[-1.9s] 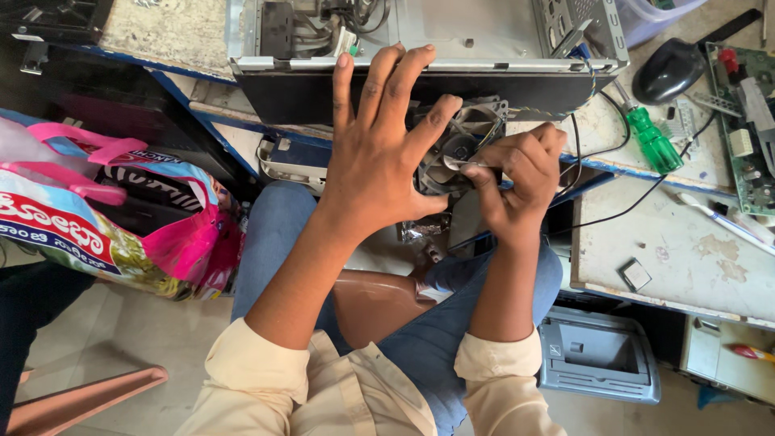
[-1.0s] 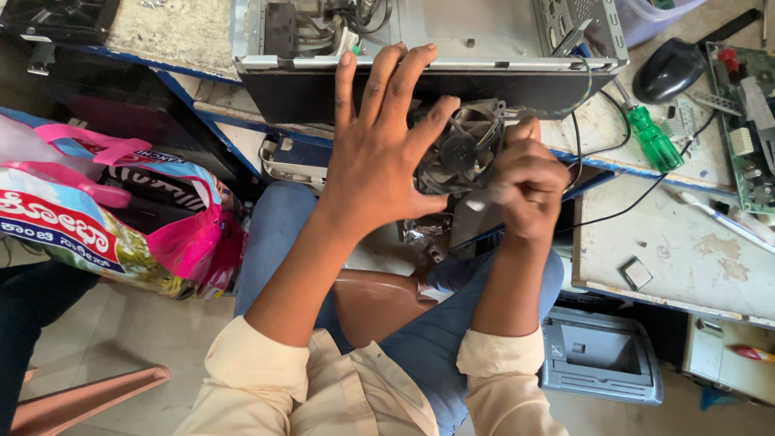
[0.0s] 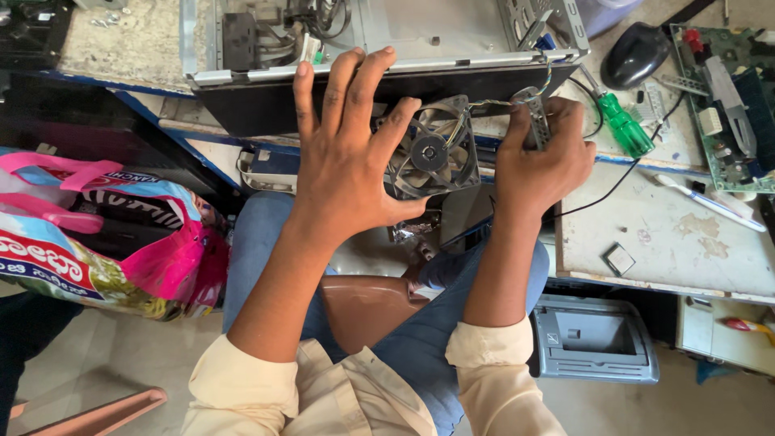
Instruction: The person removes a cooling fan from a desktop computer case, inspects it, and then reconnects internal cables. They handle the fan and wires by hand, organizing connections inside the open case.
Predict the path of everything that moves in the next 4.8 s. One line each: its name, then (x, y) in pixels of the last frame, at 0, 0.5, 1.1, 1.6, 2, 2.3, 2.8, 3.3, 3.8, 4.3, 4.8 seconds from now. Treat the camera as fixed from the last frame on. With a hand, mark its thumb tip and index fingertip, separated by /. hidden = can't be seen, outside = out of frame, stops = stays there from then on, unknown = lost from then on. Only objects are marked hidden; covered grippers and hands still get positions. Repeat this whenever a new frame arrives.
perforated metal slot bracket: (536, 124) (531, 120) hidden hidden hidden hidden hidden (556, 141) stops
right hand: (519, 105)/(545, 112) (509, 115)/(559, 99) (532, 108)/(665, 95) (540, 118)/(548, 114) (571, 96)/(574, 93) (555, 103)/(564, 99) (536, 108)/(542, 106) (539, 122)/(543, 110) (528, 118)/(538, 108) (588, 114)/(594, 117) (542, 137)/(551, 124)

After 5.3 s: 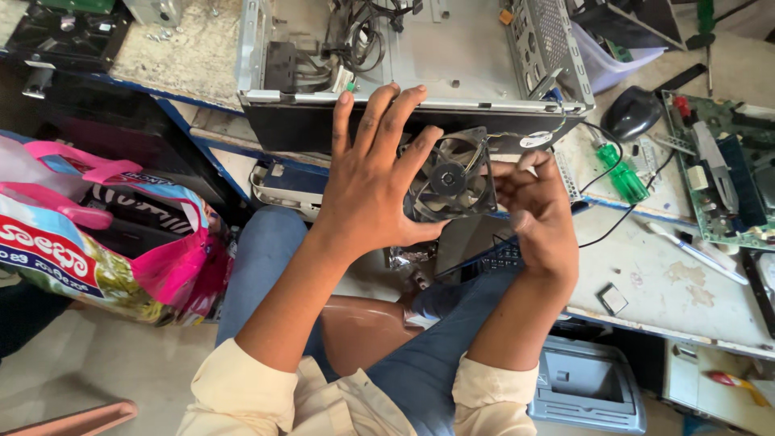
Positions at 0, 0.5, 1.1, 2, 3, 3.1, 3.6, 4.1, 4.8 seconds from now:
left hand: (444, 222)/(435, 133) (444, 219)/(433, 132) (449, 222)/(434, 133) (448, 218)/(432, 130) (450, 218)/(445, 129) (448, 218)/(445, 129) (445, 213)/(438, 126) (432, 204)/(447, 126) (438, 219)/(438, 117)
right hand: (517, 217)/(518, 163) (528, 206)/(500, 150) (534, 210)/(499, 146) (519, 205)/(498, 155) (506, 190)/(499, 163) (500, 189)/(501, 163) (453, 192)/(506, 151) (414, 196)/(495, 140) (483, 216)/(491, 140)

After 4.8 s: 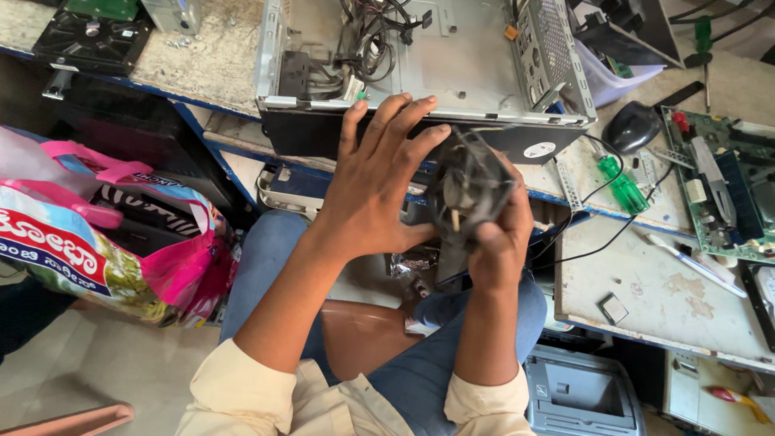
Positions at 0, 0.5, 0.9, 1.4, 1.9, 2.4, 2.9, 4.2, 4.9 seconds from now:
left hand: (442, 227)/(444, 128) (454, 229)/(445, 131) (457, 228)/(440, 142) (445, 227)/(444, 146) (440, 226)/(445, 148) (445, 229)/(445, 147) (444, 228)/(447, 149) (448, 229)/(451, 150) (436, 227)/(457, 158)
right hand: (486, 224)/(494, 152) (530, 193)/(491, 154) (530, 187)/(506, 150) (468, 221)/(503, 178) (467, 217)/(485, 174) (487, 218)/(498, 201) (480, 217)/(498, 179) (522, 179)/(537, 158) (518, 172)/(524, 166)

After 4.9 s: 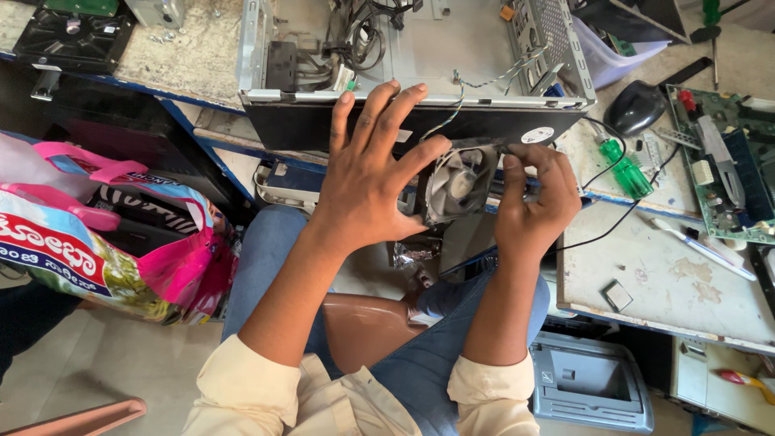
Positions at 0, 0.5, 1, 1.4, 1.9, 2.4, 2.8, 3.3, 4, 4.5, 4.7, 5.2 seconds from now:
black square cooling fan: (458, 183) (463, 185) (465, 183) (467, 180) (468, 177) (459, 186) (525, 186) (532, 190) (528, 186) (472, 178) (458, 176) (445, 178)
left hand: (429, 216)/(446, 144) (438, 227)/(448, 132) (431, 216)/(451, 137) (434, 214)/(451, 136) (436, 212)/(451, 134) (431, 217)/(452, 137) (454, 241)/(460, 127) (464, 226)/(451, 123) (464, 224)/(445, 125) (456, 231)/(447, 118) (455, 223)/(450, 125) (456, 226)/(437, 128)
right hand: (511, 157)/(516, 151) (511, 159)/(515, 156) (520, 183)/(525, 176) (503, 198)/(495, 171) (503, 206)/(501, 182) (457, 222)/(481, 136) (501, 244)/(542, 149) (588, 241)/(496, 144) (526, 239)/(531, 161) (444, 235)/(495, 141) (419, 221)/(493, 135) (460, 236)/(474, 157)

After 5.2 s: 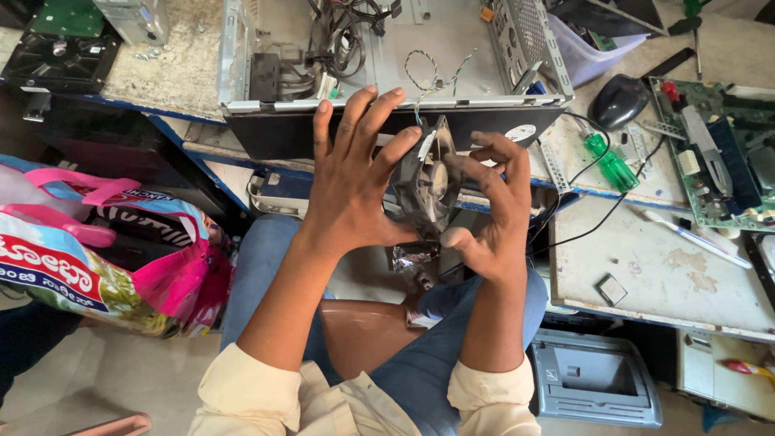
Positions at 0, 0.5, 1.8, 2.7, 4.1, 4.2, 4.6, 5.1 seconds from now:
black square cooling fan: (429, 179) (432, 180) (461, 171) (466, 193) (442, 61) (445, 62) (454, 77) (454, 77)
open metal computer case: (394, 64) (394, 64) (394, 64) (415, 41) (352, 12) (358, 12) (372, 24) (388, 26)
bundle of black internal cables: (338, 40) (338, 40) (338, 40) (338, 40) (338, 40) (338, 40) (338, 66) (348, 91)
left hand: (444, 227)/(417, 130) (440, 224)/(420, 131) (434, 219)/(426, 129) (277, 159)/(282, 146) (287, 195)/(301, 188) (293, 197)/(304, 187) (293, 198)/(310, 190) (304, 194)/(310, 184)
right hand: (443, 237)/(457, 157) (520, 235)/(486, 211) (446, 221)/(514, 176) (475, 248)/(499, 189) (452, 105)/(443, 28) (451, 102)/(447, 34) (325, 56)/(308, 51) (350, 76)/(324, 68)

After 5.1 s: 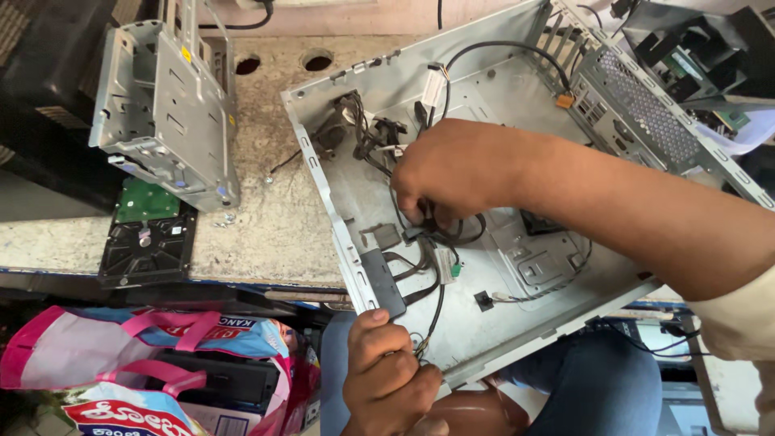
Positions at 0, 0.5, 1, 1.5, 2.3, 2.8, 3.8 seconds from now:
open metal computer case: (490, 188) (497, 195) (514, 221) stops
bundle of black internal cables: (430, 218) (426, 212) (430, 216) (425, 182) (426, 179) (414, 171) (445, 177)
left hand: (449, 419)/(435, 372) (446, 428)/(439, 370) (407, 236)/(383, 219) (417, 200)/(398, 190) (375, 122)/(377, 106) (371, 123)/(375, 105) (440, 167)/(400, 159)
right hand: (444, 225)/(415, 220) (429, 223)/(412, 215) (418, 235)/(435, 195) (457, 145)/(435, 118) (461, 37)/(455, 16) (433, 164)/(413, 120) (488, 154)/(489, 131)

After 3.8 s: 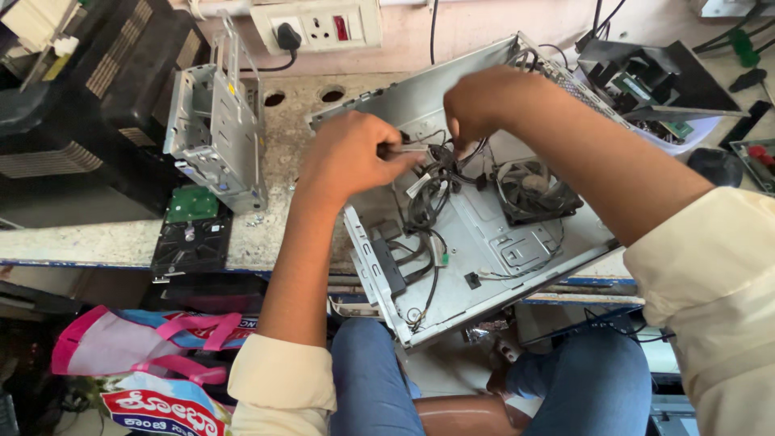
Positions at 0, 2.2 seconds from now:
bundle of black internal cables: (431, 182) (414, 146)
left hand: (419, 163)/(388, 158) (398, 121)/(378, 120)

